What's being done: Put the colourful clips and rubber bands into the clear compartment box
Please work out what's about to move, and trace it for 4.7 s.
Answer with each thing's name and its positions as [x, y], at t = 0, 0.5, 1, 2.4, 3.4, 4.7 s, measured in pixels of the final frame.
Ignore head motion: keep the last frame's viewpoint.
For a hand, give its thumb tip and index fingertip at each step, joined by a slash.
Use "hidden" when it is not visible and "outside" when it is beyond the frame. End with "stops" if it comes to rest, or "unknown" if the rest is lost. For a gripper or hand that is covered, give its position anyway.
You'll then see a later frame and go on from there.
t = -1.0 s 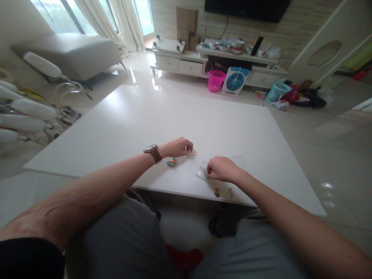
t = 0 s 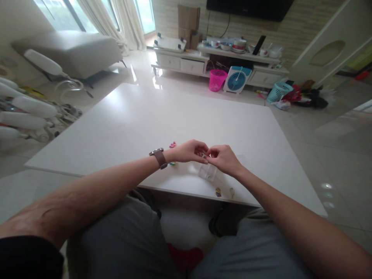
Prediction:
clear compartment box: [208, 171] [208, 171] [208, 171] [208, 171] [199, 174] [207, 173]
left hand: [208, 165]/[210, 157] [197, 146]/[197, 146] [185, 152]/[187, 154] [185, 148]/[188, 150] [186, 150]/[189, 152] [196, 155]/[195, 155]
right hand: [205, 158]/[206, 160] [207, 152]/[206, 150] [209, 154]/[206, 151] [210, 175]/[209, 173] [213, 175]/[210, 176] [210, 163]/[210, 164]

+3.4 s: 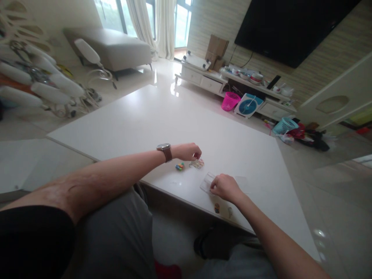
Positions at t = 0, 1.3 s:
clear compartment box: [208, 184] [217, 185]
left hand: [195, 158]/[197, 161] [204, 166]/[203, 165]
right hand: [214, 189]/[211, 189] [215, 177]/[215, 178]

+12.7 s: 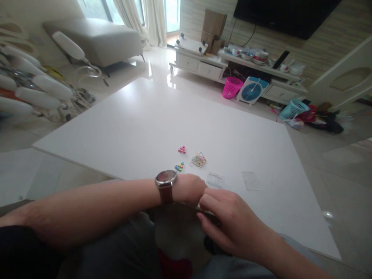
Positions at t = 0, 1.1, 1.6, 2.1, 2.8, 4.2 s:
clear compartment box: [215, 182] [215, 182] [215, 183] [204, 184] [198, 181] [199, 182]
small pink clip: [183, 148] [183, 146] [183, 146] [183, 146] [184, 147] [198, 175]
left hand: [201, 199]/[200, 199] [180, 153]/[187, 147] [180, 153]/[187, 147] [179, 152]/[186, 148] [181, 152]/[187, 150] [194, 175]/[196, 180]
right hand: [202, 217]/[207, 221] [210, 217]/[206, 207] [207, 216]/[204, 204] [209, 215]/[205, 205] [208, 216]/[201, 204] [207, 216]/[200, 204]

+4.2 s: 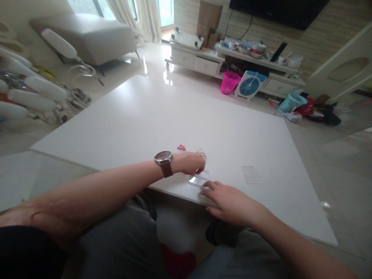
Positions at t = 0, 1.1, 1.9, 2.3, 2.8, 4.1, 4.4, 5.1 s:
small pink clip: [181, 147] [181, 147] [181, 147] [181, 147] [181, 147] [185, 154] [187, 155] [197, 167]
left hand: [195, 171]/[196, 176] [191, 173]/[196, 173] [191, 173]/[195, 174] [192, 172]/[194, 175] [193, 172]/[196, 175] [182, 158]/[184, 159] [183, 158]/[186, 159] [195, 169]/[195, 168]

